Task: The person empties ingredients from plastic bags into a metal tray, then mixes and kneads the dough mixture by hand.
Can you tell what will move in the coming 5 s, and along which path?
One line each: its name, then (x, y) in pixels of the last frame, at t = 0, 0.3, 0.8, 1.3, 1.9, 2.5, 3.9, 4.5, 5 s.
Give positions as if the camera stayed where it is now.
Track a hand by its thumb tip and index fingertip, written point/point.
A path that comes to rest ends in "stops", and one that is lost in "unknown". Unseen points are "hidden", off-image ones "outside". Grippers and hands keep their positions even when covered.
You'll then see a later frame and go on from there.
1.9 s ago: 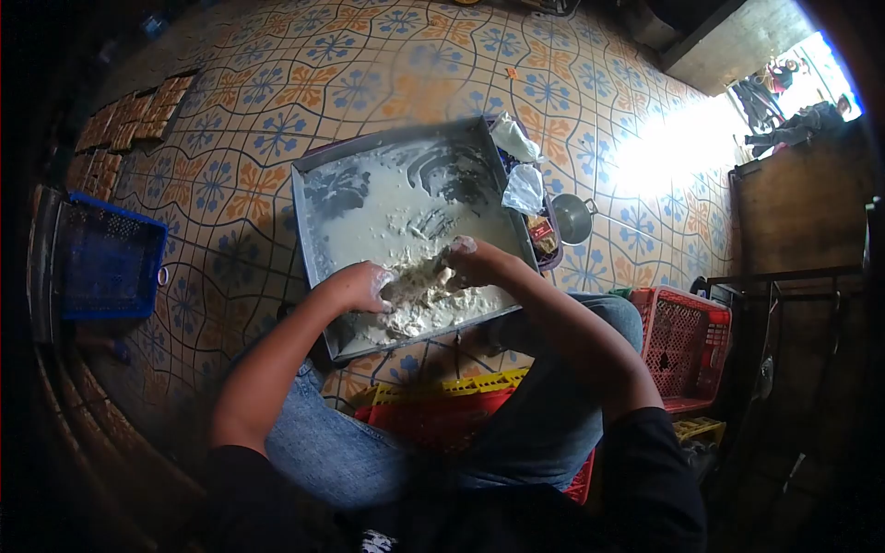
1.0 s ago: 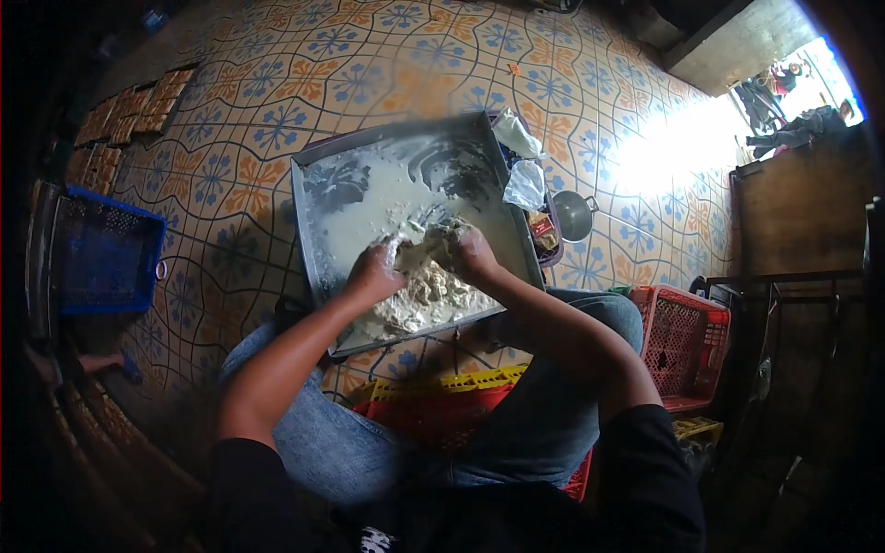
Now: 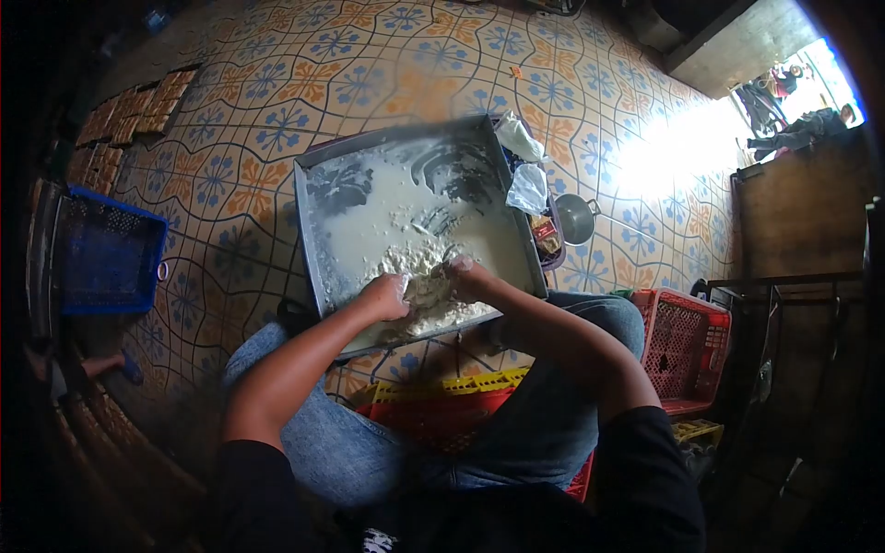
left hand: (405, 304)/(401, 288) (399, 273)/(398, 249) (398, 281)/(396, 239) (403, 297)/(407, 274) (405, 289)/(403, 261) (403, 291)/(402, 274) (401, 280)/(405, 254) (403, 312)/(404, 292) (409, 282)/(405, 254)
right hand: (447, 288)/(445, 278) (445, 254)/(440, 248) (440, 265)/(436, 240) (447, 266)/(447, 263) (452, 270)/(448, 246) (451, 267)/(446, 258) (441, 281)/(431, 258) (445, 288)/(436, 284) (450, 272)/(438, 251)

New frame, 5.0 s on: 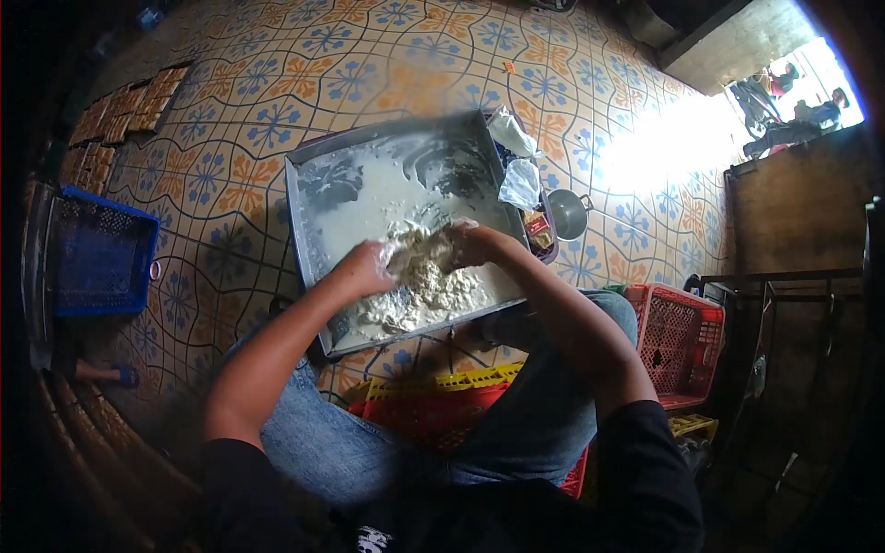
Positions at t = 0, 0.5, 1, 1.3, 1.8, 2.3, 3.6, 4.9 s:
left hand: (400, 278)/(396, 250) (383, 270)/(370, 222) (371, 239)/(354, 195) (399, 261)/(399, 223) (389, 224)/(385, 187) (401, 250)/(409, 221) (391, 294)/(398, 302) (369, 251)/(374, 258)
right hand: (442, 268)/(430, 247) (436, 257)/(430, 228) (452, 217)/(458, 188) (411, 256)/(401, 235) (438, 206)/(438, 177) (401, 239)/(393, 232) (440, 283)/(439, 292) (402, 299)/(399, 284)

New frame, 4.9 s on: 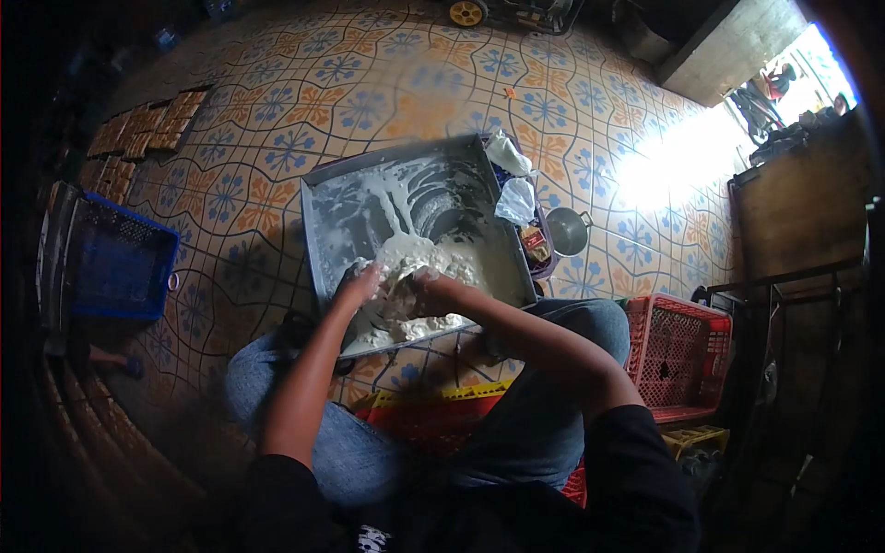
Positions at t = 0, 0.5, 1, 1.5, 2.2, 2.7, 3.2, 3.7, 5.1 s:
left hand: (376, 263)/(381, 271) (399, 281)/(393, 263) (392, 279)/(391, 268) (380, 261)/(375, 241) (408, 283)/(404, 253) (398, 253)/(389, 228) (391, 272)/(390, 254) (394, 203)/(384, 174) (397, 295)/(398, 270)
right hand: (404, 304)/(402, 291) (418, 280)/(413, 256) (418, 274)/(415, 267) (437, 242)/(438, 228) (421, 273)/(417, 256) (410, 239)/(404, 221) (439, 251)/(436, 230) (417, 197)/(418, 174) (424, 279)/(418, 277)

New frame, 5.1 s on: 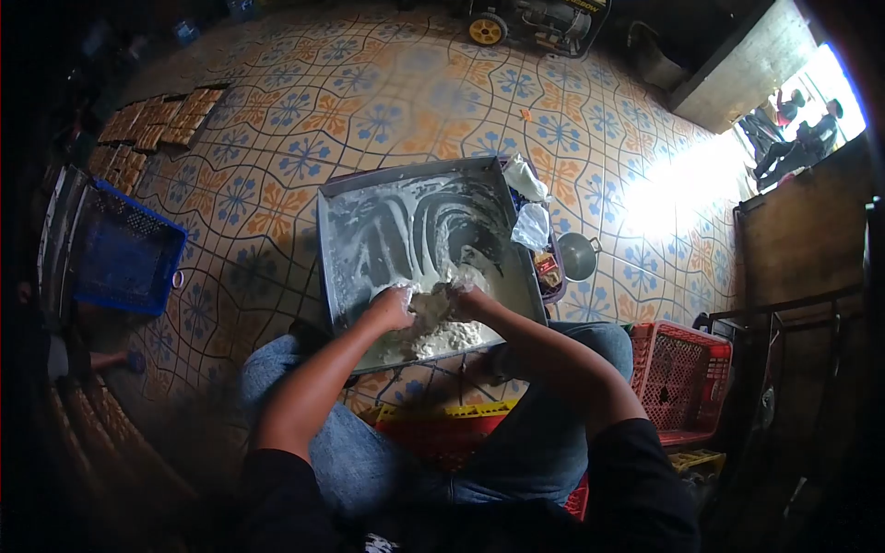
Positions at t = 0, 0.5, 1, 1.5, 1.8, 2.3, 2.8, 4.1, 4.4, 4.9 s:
lumpy white dough mixture: (436, 321) (426, 319) (431, 319) (429, 315) (429, 308) (439, 309) (435, 314) (433, 301) (432, 307) (437, 311)
left hand: (411, 314)/(413, 289) (410, 316)/(410, 297) (409, 307)/(406, 294) (403, 314)/(400, 300) (408, 308)/(401, 289) (413, 351)/(420, 302) (425, 340)/(420, 300) (433, 309)/(428, 294) (424, 313)/(426, 295) (414, 297)/(416, 268)
right hand: (438, 299)/(432, 297) (441, 318)/(440, 312) (453, 301)/(451, 290) (446, 314)/(445, 307) (440, 339)/(439, 330) (463, 333)/(466, 316) (447, 301)/(449, 296) (434, 285)/(421, 277) (444, 300)/(438, 300) (437, 305)/(438, 295)

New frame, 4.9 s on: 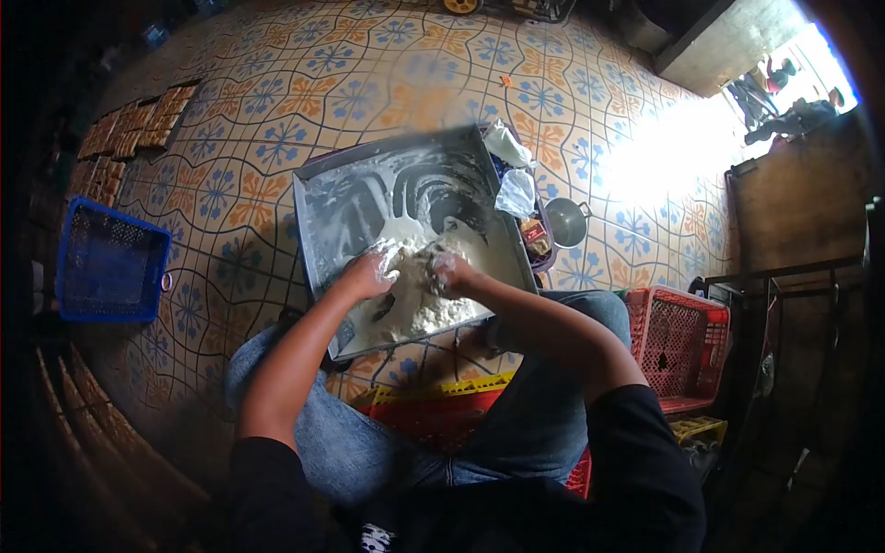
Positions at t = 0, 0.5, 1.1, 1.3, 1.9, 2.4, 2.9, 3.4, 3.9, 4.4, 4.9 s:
lumpy white dough mixture: (422, 288) (419, 284) (422, 288) (419, 289) (424, 284) (415, 298) (417, 293) (413, 282) (417, 286) (408, 290) (404, 293)
left hand: (397, 274)/(397, 244) (382, 274)/(371, 232) (388, 269)/(388, 263) (371, 240)/(372, 230) (408, 295)/(410, 279) (375, 271)/(366, 255) (405, 288)/(401, 283) (384, 263)/(390, 267) (403, 305)/(392, 292) (386, 292)/(391, 278) (385, 308)/(383, 275)
right hand: (422, 281)/(423, 271) (447, 242)/(452, 209) (417, 243)/(415, 222) (401, 276)/(393, 253) (419, 231)/(414, 215) (409, 271)/(412, 258) (420, 283)/(419, 278) (426, 321)/(419, 315) (421, 312)/(424, 292) (417, 297)/(418, 286) (420, 306)/(409, 286)

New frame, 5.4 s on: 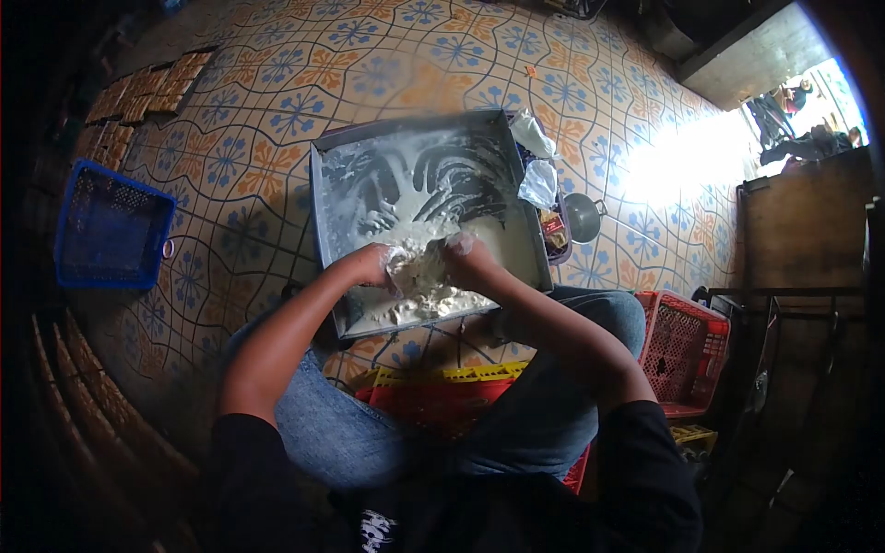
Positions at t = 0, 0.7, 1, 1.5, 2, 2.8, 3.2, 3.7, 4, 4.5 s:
left hand: (393, 292)/(406, 261) (401, 282)/(401, 256) (397, 280)/(395, 261) (400, 287)/(403, 256) (406, 287)/(410, 263) (410, 283)/(413, 256) (396, 286)/(386, 267) (389, 276)/(387, 263) (406, 286)/(397, 279) (378, 220)/(386, 231)
right hand: (445, 270)/(444, 260) (426, 291)/(425, 271) (449, 276)/(447, 261) (447, 279)/(442, 260) (441, 287)/(441, 281) (442, 277)/(448, 259) (429, 283)/(422, 264) (449, 268)/(451, 259) (421, 281)/(423, 264) (431, 288)/(415, 260)

